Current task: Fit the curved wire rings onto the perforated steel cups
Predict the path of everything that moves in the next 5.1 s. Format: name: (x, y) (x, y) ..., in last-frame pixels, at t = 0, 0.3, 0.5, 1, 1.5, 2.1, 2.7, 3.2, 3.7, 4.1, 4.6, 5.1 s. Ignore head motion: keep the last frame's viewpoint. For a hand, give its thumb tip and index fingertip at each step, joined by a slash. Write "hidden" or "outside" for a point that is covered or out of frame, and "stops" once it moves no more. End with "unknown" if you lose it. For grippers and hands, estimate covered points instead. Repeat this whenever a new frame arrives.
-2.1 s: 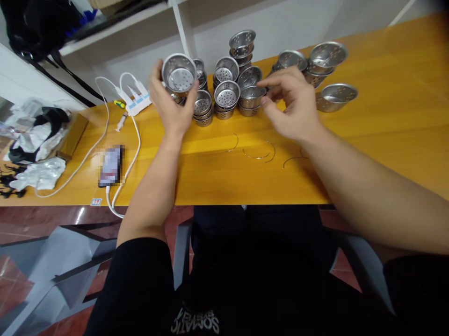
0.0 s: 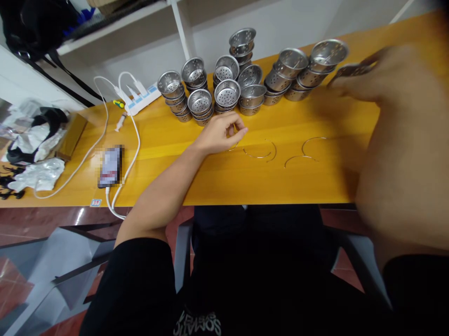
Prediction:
perforated steel cup: (351, 75) (336, 42) (254, 112) (242, 120) (243, 120) (239, 117) (234, 114) (234, 110) (233, 114) (234, 110) (237, 112) (242, 114)
curved wire ring: (275, 151) (275, 151) (275, 151) (275, 151) (270, 128) (267, 135) (269, 121) (268, 119) (272, 103) (272, 100) (260, 104) (254, 104)
left hand: (244, 131)/(240, 132) (244, 127)/(245, 100) (248, 134)/(242, 89) (250, 130)/(243, 106) (251, 134)/(244, 110) (249, 135)/(239, 103) (248, 128)/(238, 96) (238, 125)/(234, 93) (241, 134)/(235, 100) (240, 128)/(232, 89) (243, 127)/(233, 93) (252, 134)/(243, 93)
right hand: (327, 83)/(345, 83) (298, 64)/(323, 19) (243, 131)/(240, 92) (276, 142)/(285, 143) (272, 134)/(276, 133) (270, 139)/(276, 138) (267, 128)/(267, 126) (255, 116)/(256, 117) (259, 100)/(259, 99) (259, 98)/(258, 95) (244, 104)/(250, 103) (239, 107)/(248, 107)

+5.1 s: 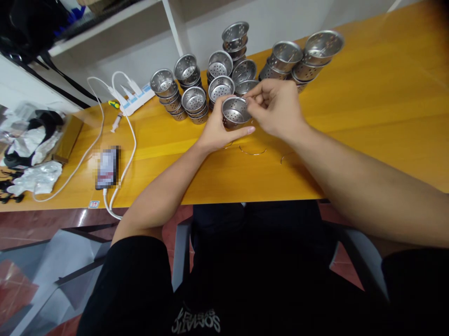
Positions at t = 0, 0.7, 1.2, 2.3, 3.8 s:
perforated steel cup: (236, 111) (232, 111) (235, 113) (235, 111) (251, 75)
curved wire ring: (248, 101) (243, 110) (241, 116) (245, 104) hidden
left hand: (248, 131)/(237, 90) (239, 122)/(238, 102) (244, 131)/(239, 102) (242, 124)/(235, 90) (242, 124)/(242, 112)
right hand: (233, 105)/(242, 104) (243, 115)/(243, 110) (243, 119)/(248, 111) (245, 108)/(243, 106) (249, 86)/(251, 83)

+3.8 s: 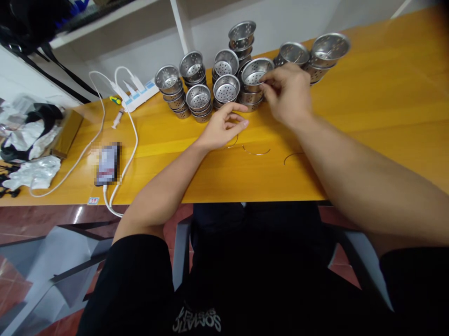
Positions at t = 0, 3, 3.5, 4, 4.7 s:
perforated steel cup: (242, 33) hidden hidden hidden (284, 114)
left hand: (245, 124)/(246, 112) (241, 127)/(243, 120) (240, 127)/(242, 120) (246, 130)/(245, 105) (240, 128)/(238, 99)

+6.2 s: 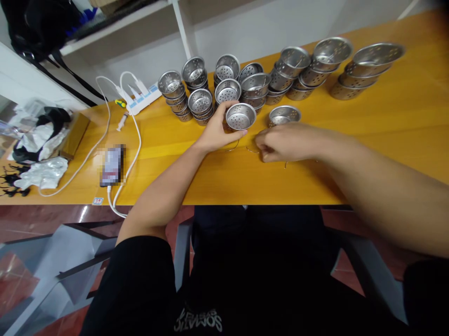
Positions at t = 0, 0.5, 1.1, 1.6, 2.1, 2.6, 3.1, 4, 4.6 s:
curved wire ring: (255, 151) (256, 149) (255, 147) (255, 147) (253, 151) (254, 151) (259, 131) (245, 105) (246, 107)
left hand: (247, 131)/(238, 103) (249, 138)/(241, 109) (242, 137)/(237, 101) (240, 131)/(232, 94) (248, 130)/(237, 97) (246, 131)/(235, 96) (246, 130)/(234, 95) (249, 127)/(236, 94) (251, 133)/(237, 100)
right hand: (265, 154)/(268, 153) (267, 154)/(268, 156) (264, 153)/(265, 153) (266, 151)/(265, 152) (262, 152)/(266, 154) (262, 155)/(267, 156) (266, 144)/(266, 140) (240, 103)/(242, 108) (233, 108)/(243, 108)

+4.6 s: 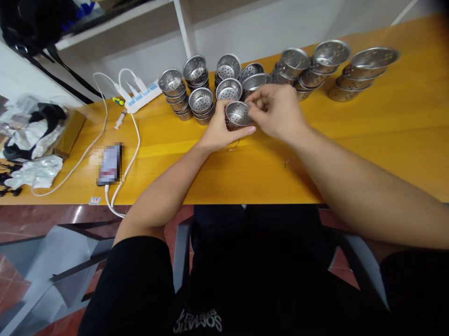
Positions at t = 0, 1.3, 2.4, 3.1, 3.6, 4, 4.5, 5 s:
perforated steel cup: (239, 115) (238, 116) (236, 113) (209, 81) (161, 71) (169, 75) stops
perforated steel cup: (283, 114) (283, 114) (283, 114) (283, 114) (283, 114) (283, 114) (283, 114) (270, 118)
curved wire ring: (248, 106) (246, 118) (241, 116) hidden hidden hidden hidden hidden
left hand: (252, 133)/(237, 100) (250, 132)/(242, 104) (246, 127)/(236, 96) (223, 99)/(191, 62) (170, 80)/(151, 55) (171, 88)/(145, 67) (204, 97)/(193, 69) (244, 135)/(247, 109)
right hand: (234, 107)/(243, 107) (240, 121)/(252, 113) (242, 123)/(241, 120) (256, 95)/(255, 90) (255, 98)/(251, 98) (255, 100)/(248, 102) (295, 74)/(286, 74) (278, 113)/(276, 112)

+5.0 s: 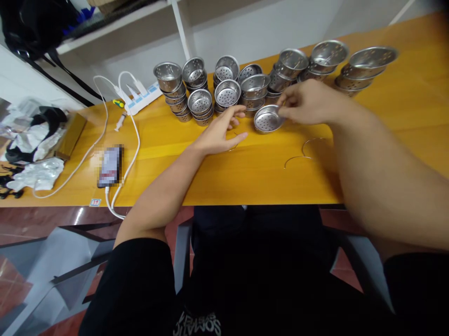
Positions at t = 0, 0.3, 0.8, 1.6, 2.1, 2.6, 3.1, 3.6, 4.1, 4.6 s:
perforated steel cup: (268, 119) (243, 123) (229, 112) (228, 108) (230, 111) (237, 116) stops
curved wire ring: (235, 147) hidden hidden (249, 138) (266, 105) (252, 108) (250, 107) (246, 113) (242, 121) (243, 122)
left hand: (243, 135)/(246, 110) (248, 140)/(246, 102) (237, 124)/(231, 91) (234, 123)/(222, 85) (235, 124)/(226, 93) (247, 134)/(234, 100) (250, 133)/(237, 103) (245, 126)/(238, 110) (244, 132)/(240, 106) (247, 132)/(240, 106)
right hand: (277, 113)/(275, 113) (253, 117)/(250, 115) unknown

